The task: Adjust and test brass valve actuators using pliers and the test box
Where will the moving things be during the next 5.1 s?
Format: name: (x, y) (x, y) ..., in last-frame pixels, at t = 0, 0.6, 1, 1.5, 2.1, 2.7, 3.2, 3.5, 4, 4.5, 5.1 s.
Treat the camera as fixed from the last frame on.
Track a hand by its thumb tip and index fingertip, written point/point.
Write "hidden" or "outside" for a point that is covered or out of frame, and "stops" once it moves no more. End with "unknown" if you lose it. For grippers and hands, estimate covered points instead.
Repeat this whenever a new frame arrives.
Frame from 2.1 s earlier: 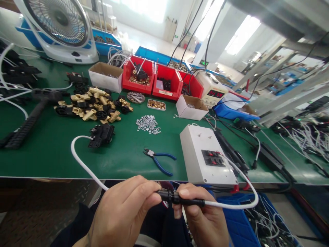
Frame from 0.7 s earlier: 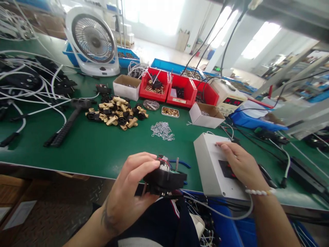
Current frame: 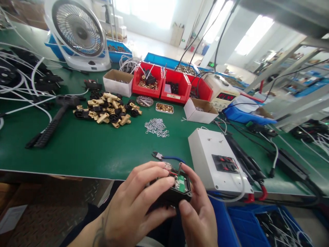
black valve actuator with white cable: (176, 188) (178, 197) (178, 198) (161, 186) (151, 161) (139, 155) (139, 155) (152, 160) (145, 159) (126, 147) (127, 155)
brass valve with black collar: hidden hidden hidden hidden hidden (158, 184) (172, 189) (172, 195) (180, 175) (168, 170) (164, 190)
left hand: (169, 202)/(172, 183) (156, 205)/(159, 181) (153, 202)/(157, 191) (149, 184)/(148, 193) (121, 128)/(121, 122) (158, 195)/(163, 169) (155, 162)/(149, 145) (158, 165)/(152, 150) (149, 157)/(146, 147) (119, 140)/(133, 137) (122, 146)/(137, 138)
right hand: (183, 200)/(180, 165) (181, 218)/(191, 174) (175, 218)/(194, 182) (156, 202)/(166, 169) (151, 165)/(158, 151) (173, 181)/(153, 168) (172, 206)/(173, 174) (173, 214)/(177, 182) (175, 187)/(177, 163) (163, 171)/(163, 158) (166, 204)/(167, 177)

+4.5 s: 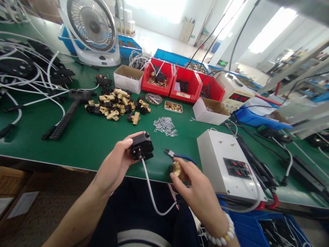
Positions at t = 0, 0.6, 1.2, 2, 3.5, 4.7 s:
black valve actuator with white cable: (141, 146) (149, 155) (159, 161) (173, 156) (156, 155) (156, 159)
brass valve with black collar: (178, 171) (177, 193) (169, 192) (175, 181) (163, 173) (167, 183)
small silver retaining clip: hidden hidden hidden hidden (170, 130) (183, 156)
left hand: (132, 137)/(144, 135) (138, 145)/(151, 137) (155, 163)/(161, 138) (172, 187)/(168, 146) (162, 176)/(157, 150) (163, 186)/(159, 151)
right hand: (173, 172)/(172, 158) (180, 207)/(180, 179) (178, 197)/(168, 175) (184, 180)/(176, 167) (170, 129)/(171, 131) (183, 157)/(179, 159)

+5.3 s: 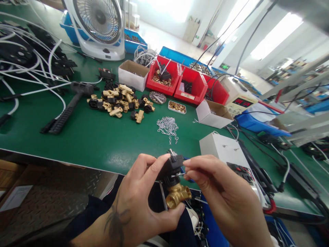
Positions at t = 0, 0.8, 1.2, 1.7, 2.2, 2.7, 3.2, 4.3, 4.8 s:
black valve actuator with white cable: (171, 168) (165, 161) (164, 159) (165, 160) (165, 160) (167, 161) stops
brass valve with black collar: (178, 195) (169, 182) (167, 177) (167, 177) (167, 177) (168, 179) stops
blue-handled pliers: (186, 169) (186, 169) (183, 167) (189, 170) (261, 163) (242, 168) (196, 172) (205, 172) (287, 178)
small silver retaining clip: (179, 174) (168, 167) (166, 162) (166, 164) (167, 164) (168, 165) stops
left hand: (171, 194)/(171, 155) (167, 185)/(166, 153) (166, 180)/(165, 151) (166, 181)/(165, 151) (166, 183)/(166, 152) (167, 184)/(168, 152) stops
right hand: (192, 171)/(185, 170) (182, 166)/(187, 145) (185, 167)/(180, 164) (199, 172)/(195, 164) (216, 163)/(217, 156) (215, 166)/(215, 162) (205, 172)/(201, 168) (206, 173)/(204, 171) (225, 168)/(224, 166)

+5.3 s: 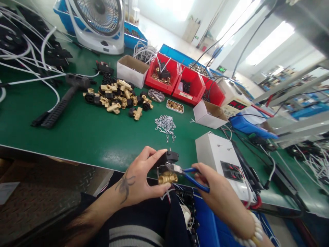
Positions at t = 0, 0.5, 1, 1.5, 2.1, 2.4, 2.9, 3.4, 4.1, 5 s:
brass valve with black collar: (168, 178) (169, 178) (174, 182) (171, 178) stops
blue-handled pliers: (186, 174) (216, 175) (164, 188) (196, 178) (259, 180) (243, 181) (189, 177) (236, 182) (232, 178) (195, 175)
left hand: (167, 181)/(169, 151) (167, 182)/(169, 151) (170, 190)/(168, 168) (168, 182)/(166, 165) (168, 181)/(165, 170) (168, 182)/(165, 171) stops
right hand: (202, 173)/(198, 174) (200, 170)/(200, 169) (178, 171)/(170, 172) (204, 174)/(201, 168) (219, 171)/(219, 168) (213, 174)/(211, 171) (206, 176)/(200, 174) (213, 173)/(210, 170) (212, 173)/(207, 169) (209, 176)/(202, 173)

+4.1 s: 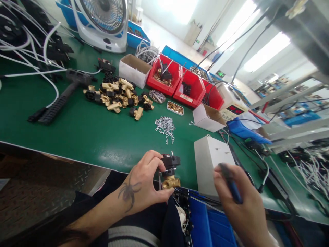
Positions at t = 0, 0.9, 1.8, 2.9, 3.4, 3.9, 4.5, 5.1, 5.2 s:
blue-handled pliers: (230, 181) (194, 177) (175, 194) (225, 185) (204, 183) (199, 176) (245, 185) (212, 176) (198, 176)
right hand: (210, 175)/(205, 172) (207, 178)/(200, 175) (178, 187)/(170, 167) (212, 178)/(207, 175) (212, 180)/(204, 177) (211, 177)/(204, 175) (214, 175)/(209, 171) (208, 175)/(200, 171) (209, 176)/(201, 174)

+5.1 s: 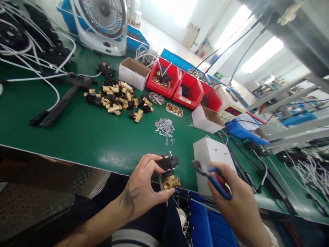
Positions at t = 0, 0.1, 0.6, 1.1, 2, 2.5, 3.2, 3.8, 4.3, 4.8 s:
black valve actuator with white cable: (168, 163) (168, 164) (170, 165) (168, 165) (168, 163) (168, 163) (168, 162) (168, 162) (166, 161) (176, 166)
brass valve with black collar: (171, 182) (171, 182) (173, 184) (170, 184) (171, 182) (171, 181) (171, 181) (171, 180) (170, 180) (179, 189)
blue-handled pliers: (211, 177) (198, 178) (198, 179) (183, 193) (185, 179) (230, 189) (219, 183) (219, 183) (182, 175) (191, 168)
small silver retaining clip: (171, 169) hidden hidden hidden hidden (171, 169) (171, 168) (171, 168) (176, 173) (183, 181)
left hand: (168, 185)/(162, 176) (168, 185)/(162, 175) (169, 187)/(164, 176) (169, 187)/(165, 176) (168, 184)/(162, 174) (168, 184)/(163, 174) (168, 184)/(161, 173) (167, 183)/(161, 173) (166, 182)/(160, 171) (174, 190)/(173, 176)
right hand: (208, 176)/(199, 173) (208, 177)/(200, 175) (194, 180)/(188, 174) (174, 186)/(167, 174) (205, 180)/(197, 175) (209, 177)/(203, 173) (207, 173)/(201, 170) (206, 173)/(200, 169) (196, 175)/(189, 173) (189, 171)/(184, 152)

